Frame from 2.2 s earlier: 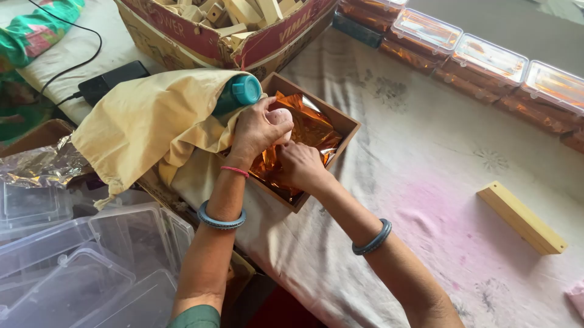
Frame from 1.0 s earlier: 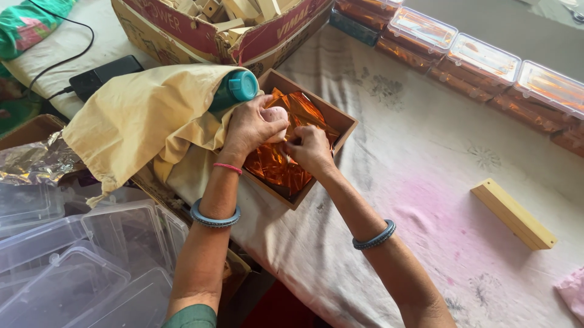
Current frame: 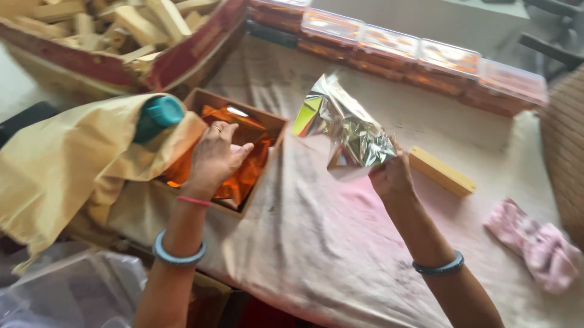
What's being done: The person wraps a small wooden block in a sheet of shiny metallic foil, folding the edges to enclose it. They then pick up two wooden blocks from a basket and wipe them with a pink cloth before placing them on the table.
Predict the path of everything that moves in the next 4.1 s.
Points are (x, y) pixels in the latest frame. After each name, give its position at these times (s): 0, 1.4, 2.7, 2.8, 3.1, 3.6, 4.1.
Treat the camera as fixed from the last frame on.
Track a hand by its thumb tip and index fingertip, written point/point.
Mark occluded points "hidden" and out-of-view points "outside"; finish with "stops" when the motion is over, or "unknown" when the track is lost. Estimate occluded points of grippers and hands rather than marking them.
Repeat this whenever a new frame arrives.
silver and orange foil sheet: (345, 126) (387, 189) (391, 181) (392, 179) (397, 177) (371, 180) (385, 200)
left hand: (251, 145)/(236, 125) (364, 159)/(359, 139) (362, 152)/(353, 161) (360, 154)/(352, 162) (370, 159)/(378, 170) (368, 160)/(370, 159) (384, 184)/(388, 185)
right hand: (389, 135)/(379, 132) (427, 192)/(422, 189) (425, 194)/(424, 182) (428, 193)/(426, 181) (434, 189)/(429, 175) (400, 203)/(394, 184) (415, 192)/(404, 177)

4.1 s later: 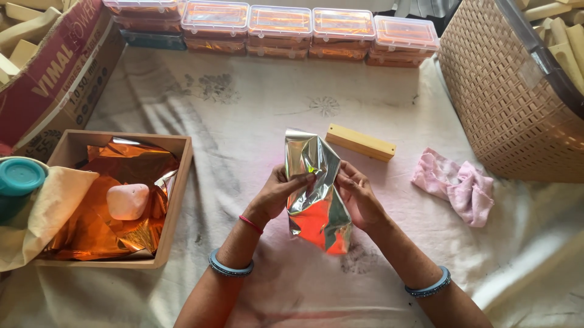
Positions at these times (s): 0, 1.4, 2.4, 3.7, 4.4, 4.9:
silver and orange foil sheet: (316, 191) (315, 186) (311, 168) (300, 185) (300, 177) (302, 180)
left hand: (310, 177)/(314, 176) (311, 177)/(307, 181) (284, 166)/(288, 162) (321, 188)/(312, 157) (335, 198)/(314, 156) (334, 198)/(314, 157)
right hand: (342, 176)/(330, 161) (348, 178)/(349, 149) (348, 182)/(349, 150) (345, 174)/(355, 148) (378, 146)/(386, 124) (366, 154)/(371, 136)

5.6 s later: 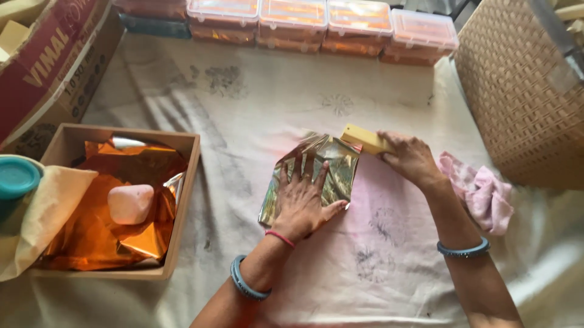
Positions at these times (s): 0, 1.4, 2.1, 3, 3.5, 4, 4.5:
silver and orange foil sheet: (310, 180) (313, 172) (305, 186) (304, 186) (306, 188) (308, 194) (309, 186)
small wooden block: (374, 142) (298, 177) (320, 150) (317, 155) (316, 158) stops
left hand: (346, 203)/(325, 158) (329, 195)/(319, 162) (343, 204)/(316, 166) (350, 211)/(337, 185) (350, 205)/(332, 193) (347, 204)/(333, 192) (351, 208)/(330, 193)
right hand: (380, 156)/(380, 131) (307, 187)/(306, 169) (330, 163)/(330, 140) (324, 167)/(324, 143) (324, 170)/(322, 147) (320, 167)/(322, 147) (329, 149)/(329, 139)

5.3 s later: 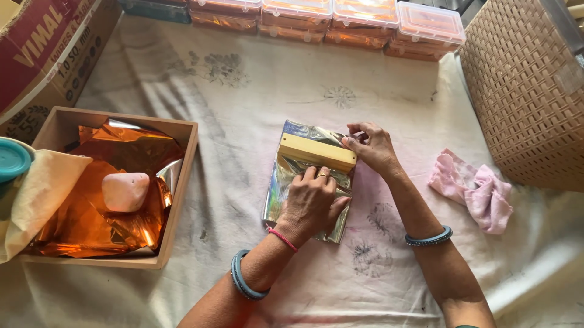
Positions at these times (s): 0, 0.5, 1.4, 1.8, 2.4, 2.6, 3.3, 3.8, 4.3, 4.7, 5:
silver and orange foil sheet: (308, 180) (309, 180) (315, 189) (309, 192) (312, 170) (318, 160) (324, 148) (313, 174) (305, 181) (315, 191) (318, 169)
left hand: (348, 202)/(327, 185) (348, 202)/(329, 183) (302, 141)/(301, 139) (289, 127)/(306, 104) (292, 134)/(291, 128) (285, 141)/(286, 135) (288, 149)/(300, 117) (287, 199)/(292, 200) (306, 154)/(314, 133) (302, 158)/(309, 143) (302, 158)/(304, 129)
right hand: (345, 140)/(350, 126) (346, 142)/(344, 138) (340, 165)/(340, 150) (339, 168)/(339, 144) (339, 169)/(339, 147) (349, 165)/(340, 150) (345, 160)/(343, 144) (341, 168)/(343, 155) (341, 167)/(342, 156) (340, 166)/(343, 145) (356, 166)/(343, 146)

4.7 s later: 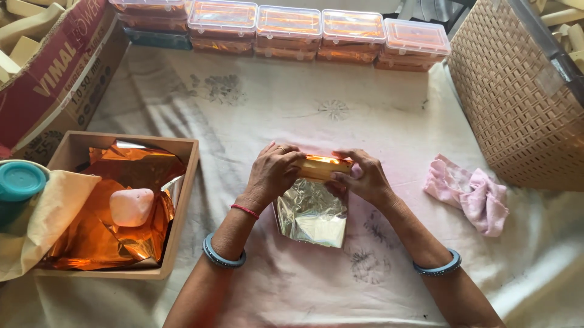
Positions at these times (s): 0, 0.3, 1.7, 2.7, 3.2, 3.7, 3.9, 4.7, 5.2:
silver and orange foil sheet: (311, 200) (313, 179) (312, 192) (312, 186) (313, 182) (311, 192) (311, 189) (309, 192) (308, 195)
left hand: (297, 169)/(302, 154) (296, 169)/(297, 141) (297, 212)/(300, 212) (305, 222)/(309, 222) (298, 210)/(299, 175) (324, 249)/(332, 224) (327, 249)/(330, 227) (330, 268)/(339, 233) (330, 268)/(340, 231)
right hand: (334, 175)/(336, 155) (350, 174)/(336, 156) (328, 176)/(326, 152) (332, 182)/(327, 156) (330, 184)/(329, 158) (327, 184)/(326, 158) (328, 182)/(330, 157) (325, 184)/(322, 151) (324, 181)/(322, 154)

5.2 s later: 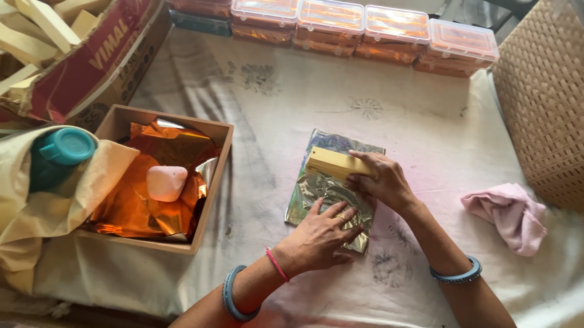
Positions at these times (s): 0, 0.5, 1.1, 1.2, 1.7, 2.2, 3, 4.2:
silver and orange foil sheet: (334, 189) (334, 189) (334, 203) (335, 203) (341, 191) (334, 193) (334, 193) (330, 197)
left hand: (350, 263)/(363, 228) (349, 263)/(363, 227) (327, 166)/(330, 155) (335, 169)/(339, 156) (331, 169)/(328, 156) (321, 159)/(323, 148) (322, 161)/(324, 150) (322, 133)/(333, 117)
right hand: (350, 177)/(351, 150) (349, 178)/(351, 150) (346, 176)/(350, 152) (346, 178)/(351, 153) (349, 179)/(349, 153) (347, 175)/(348, 152) (349, 150)/(352, 134) (345, 172)/(348, 147)

